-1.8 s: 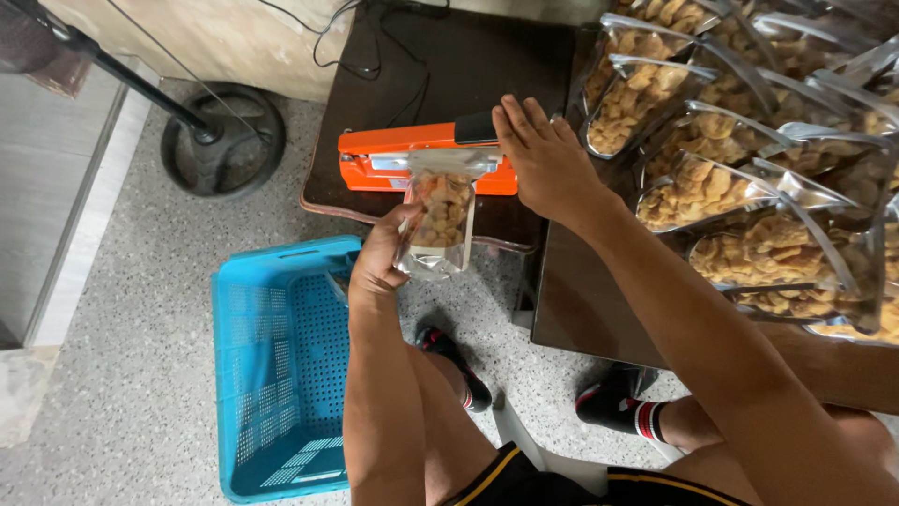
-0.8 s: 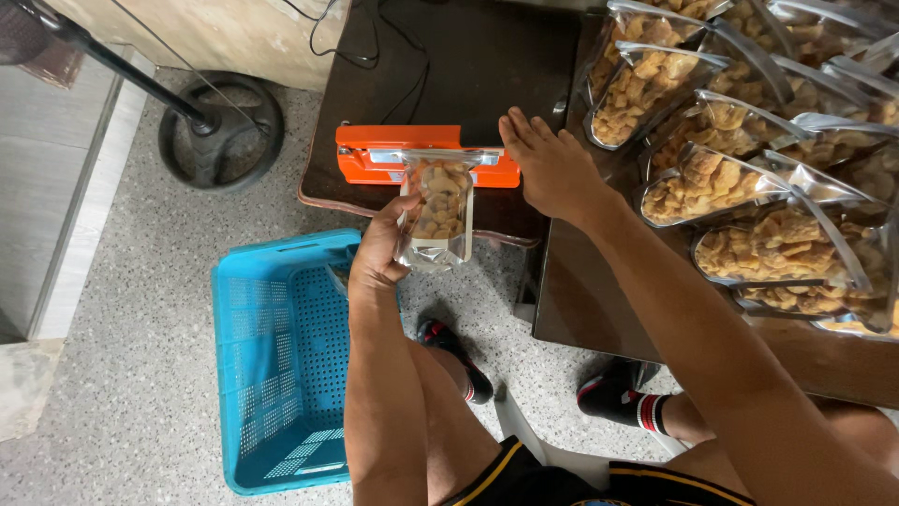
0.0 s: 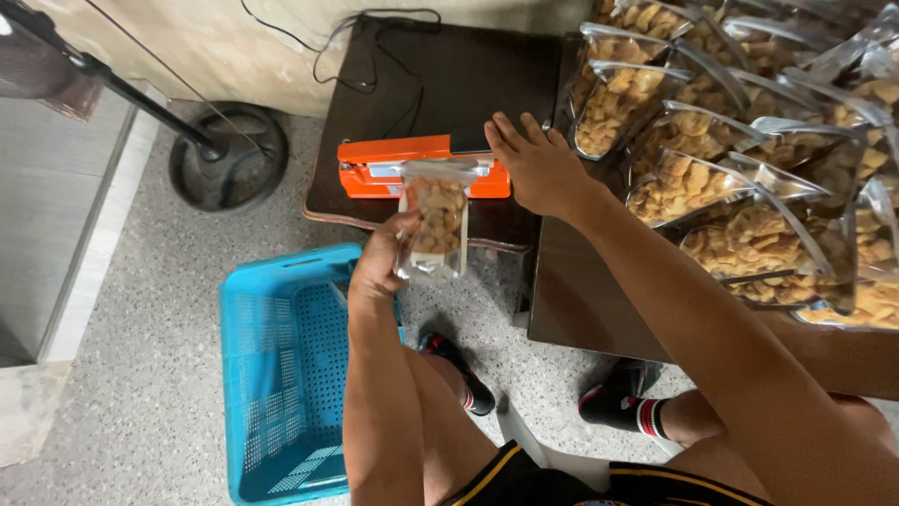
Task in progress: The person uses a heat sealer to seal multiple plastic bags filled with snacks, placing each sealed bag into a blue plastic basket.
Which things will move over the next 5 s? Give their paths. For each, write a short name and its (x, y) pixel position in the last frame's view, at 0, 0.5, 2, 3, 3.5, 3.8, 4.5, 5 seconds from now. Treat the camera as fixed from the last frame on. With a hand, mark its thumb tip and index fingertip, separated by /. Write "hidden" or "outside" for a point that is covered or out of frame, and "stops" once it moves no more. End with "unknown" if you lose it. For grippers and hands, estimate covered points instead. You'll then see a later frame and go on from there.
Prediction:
orange heat sealer's lever arm with black grip: (428, 146) (413, 131) (413, 131) (413, 131) (413, 131) (413, 131) (423, 138) (427, 148)
clear pouch of snacks: (434, 221) (467, 257) (299, 313) hidden hidden hidden hidden hidden
clear pouch of snacks: (615, 107) (615, 107) (615, 107) (615, 107) (587, 121) (513, 208) (433, 215) (429, 221)
left hand: (413, 216)/(433, 215) (441, 278)/(453, 226) (313, 310)/(301, 319) (337, 207)/(337, 206) (488, 196)/(469, 172) (519, 243)/(501, 182) (412, 200)/(435, 204) (408, 202)/(425, 204)
right hand: (519, 173)/(490, 127) (538, 151)/(518, 118) (315, 308)/(296, 299) (493, 133)/(476, 109) (615, 81)/(615, 81) (530, 154)/(523, 147) (528, 153)/(495, 113) (532, 172)/(498, 130)

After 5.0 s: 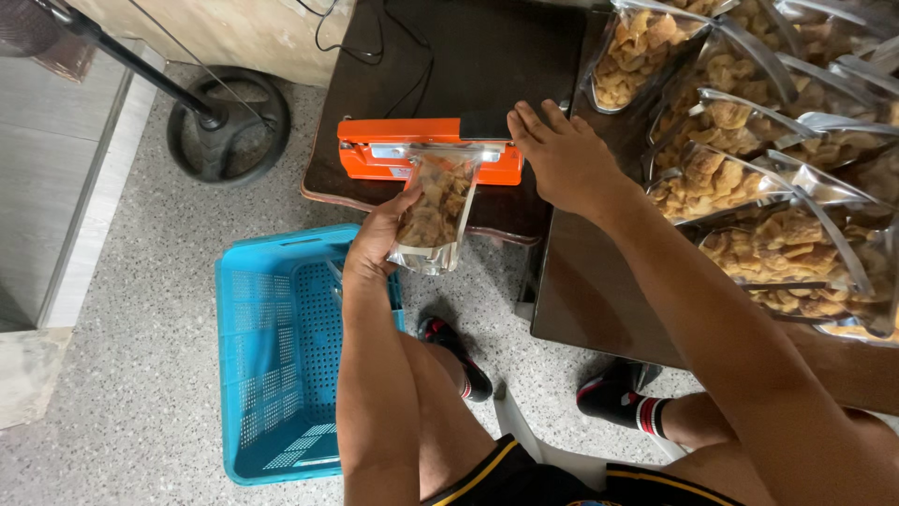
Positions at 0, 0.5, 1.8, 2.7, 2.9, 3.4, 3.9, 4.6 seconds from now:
orange heat sealer's lever arm with black grip: (437, 129) (437, 132) (436, 130) (423, 105) stops
clear pouch of snacks: (437, 208) (436, 207) (450, 229) (402, 261) (326, 284) (275, 327) (335, 276) hidden
left hand: (415, 187)/(433, 189) (415, 185)/(435, 187) (437, 233)/(448, 219) (393, 264)/(348, 198) (320, 265)/(301, 235) (258, 319)/(252, 315) (350, 315)/(342, 313) (313, 251)/(310, 238)
right hand: (547, 159)/(513, 113) (548, 166)/(514, 119) (551, 152)/(512, 107) (434, 210)/(412, 196) (344, 242)/(342, 240) (286, 312)/(267, 309) (316, 325)/(315, 318) (351, 287)/(310, 262)

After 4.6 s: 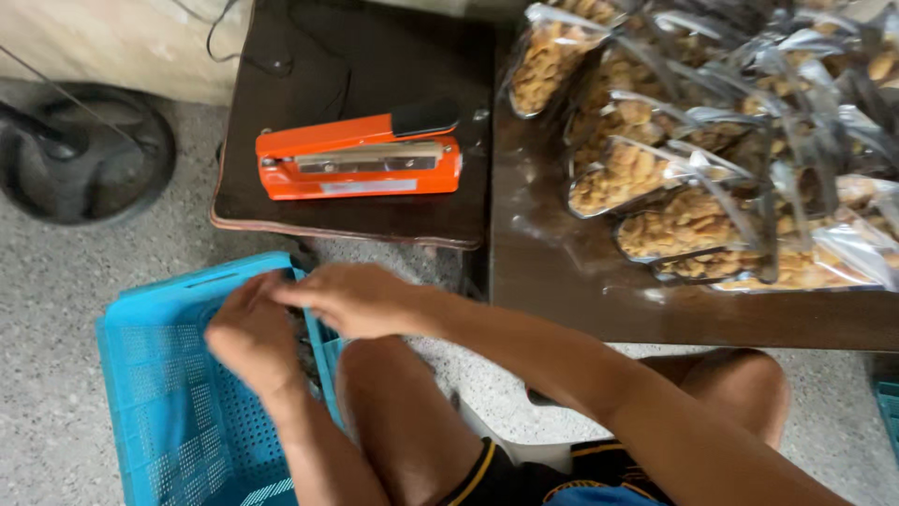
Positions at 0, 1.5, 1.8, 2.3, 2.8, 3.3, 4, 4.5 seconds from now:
orange heat sealer's lever arm with black grip: (362, 131) (382, 130) (382, 133) (383, 141) (383, 142) (383, 140) (368, 120) (368, 120)
clear pouch of snacks: (627, 176) (413, 221) (392, 218) (385, 220) (386, 221) (387, 219) (420, 244) (301, 286)
left hand: (269, 284)/(263, 270) (412, 215)/(414, 222) (383, 201)/(401, 208) (375, 201)/(391, 207) (376, 200)/(392, 207) (377, 201)/(390, 204) (412, 289)/(402, 237) (271, 326)/(211, 284)
right hand: (318, 316)/(270, 296) (473, 150)/(449, 93) (480, 149)/(451, 100) (480, 163)/(453, 117) (486, 163)/(452, 118) (486, 163)/(453, 118) (460, 187)/(451, 156) (293, 288)/(296, 282)

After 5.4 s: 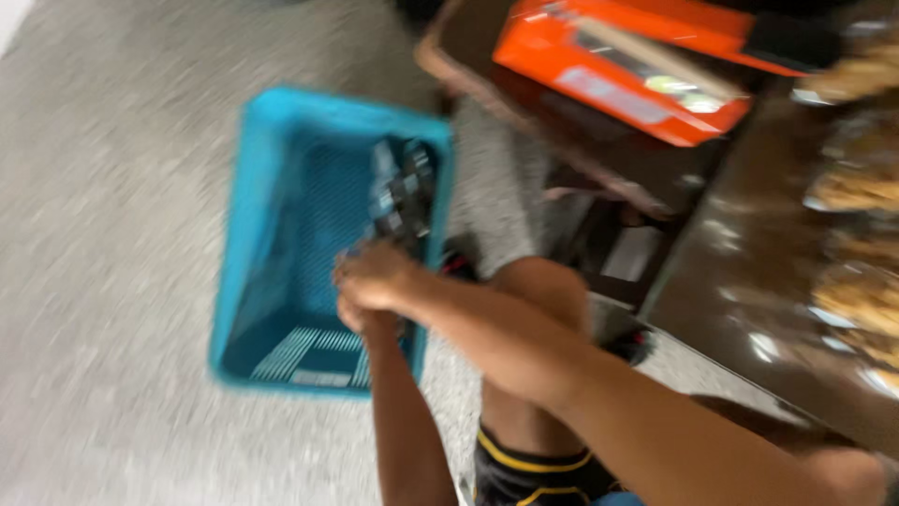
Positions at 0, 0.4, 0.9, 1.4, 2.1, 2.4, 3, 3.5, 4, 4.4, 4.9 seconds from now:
orange heat sealer's lever arm with black grip: (709, 28) (709, 28) (709, 28) (709, 28) (704, 52) (669, 58) (642, 68) (627, 68) (630, 71) (679, 45) (679, 45)
clear pouch of snacks: (860, 183) (860, 183) (860, 183) (833, 185) (607, 186) (593, 162) (569, 158) (572, 158) (571, 161) (637, 205) (687, 212)
left hand: (375, 275)/(347, 268) (372, 274)/(357, 272) (741, 169)/(713, 154) (788, 229)/(788, 160) (626, 176)/(617, 177) (613, 131)/(617, 136) (595, 119)/(592, 124) (601, 121)/(597, 123) (596, 124)/(593, 129) (669, 215)/(656, 175) (728, 267)/(728, 185)
right hand: (350, 288)/(349, 285) (365, 292)/(359, 285) (874, 153)/(893, 111) outside (791, 103)/(820, 41) (748, 122)/(786, 47) (724, 130)/(747, 70) (713, 128)/(734, 72) (720, 138)/(741, 67) (802, 124)/(816, 56) (869, 160)/(813, 143)

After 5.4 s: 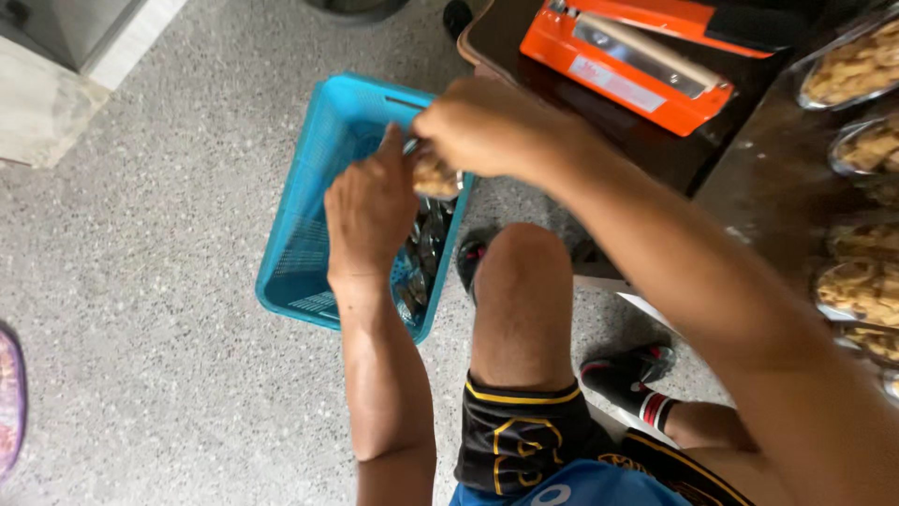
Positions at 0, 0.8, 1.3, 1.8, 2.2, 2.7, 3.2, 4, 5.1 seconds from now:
clear pouch of snacks: (434, 171) (399, 243) (393, 248) (439, 148) (467, 170) (457, 175) (450, 169) (456, 163) (492, 152)
left hand: (409, 151)/(397, 128) (389, 235)/(379, 247) (386, 239)/(375, 262) (383, 116)/(386, 108) (264, 59)/(396, 83) (255, 80)/(382, 88) (250, 84)/(374, 94) (353, 105)/(375, 97) (508, 165)/(495, 122)
right hand: (441, 142)/(437, 145) (399, 227)/(378, 211) (391, 225)/(374, 204) (477, 190)/(443, 106) (501, 193)/(476, 114) (479, 200)/(467, 141) (464, 196)/(454, 146) (476, 193)/(462, 133) (531, 33)/(498, 9)

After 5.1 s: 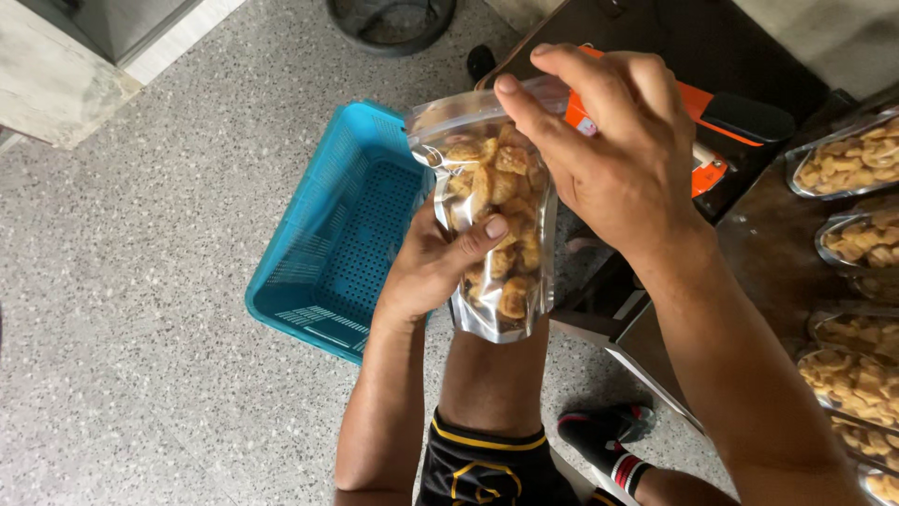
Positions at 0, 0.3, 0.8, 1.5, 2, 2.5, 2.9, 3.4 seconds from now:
orange heat sealer's lever arm with black grip: (700, 103) (700, 103) (700, 103) (700, 103) (667, 109) (656, 126) (647, 131) (643, 129)
clear pouch of snacks: (490, 211) (494, 215) (495, 219) (537, 215) (634, 194) (619, 190) (613, 191) (610, 191)
left hand: (502, 226)/(498, 183) (513, 231)/(500, 176) (516, 240)/(497, 178) (546, 218)/(543, 183) (636, 164)/(647, 175) (624, 158)/(634, 163) (619, 157)/(631, 154) (613, 159)/(622, 164)
right hand: (536, 112)/(507, 88) (546, 117)/(520, 91) (534, 137)/(513, 97) (648, 98)/(657, 74) (757, 168)/(769, 109) (740, 192)/(748, 140) (727, 206)/(729, 150) (722, 204)/(723, 150)

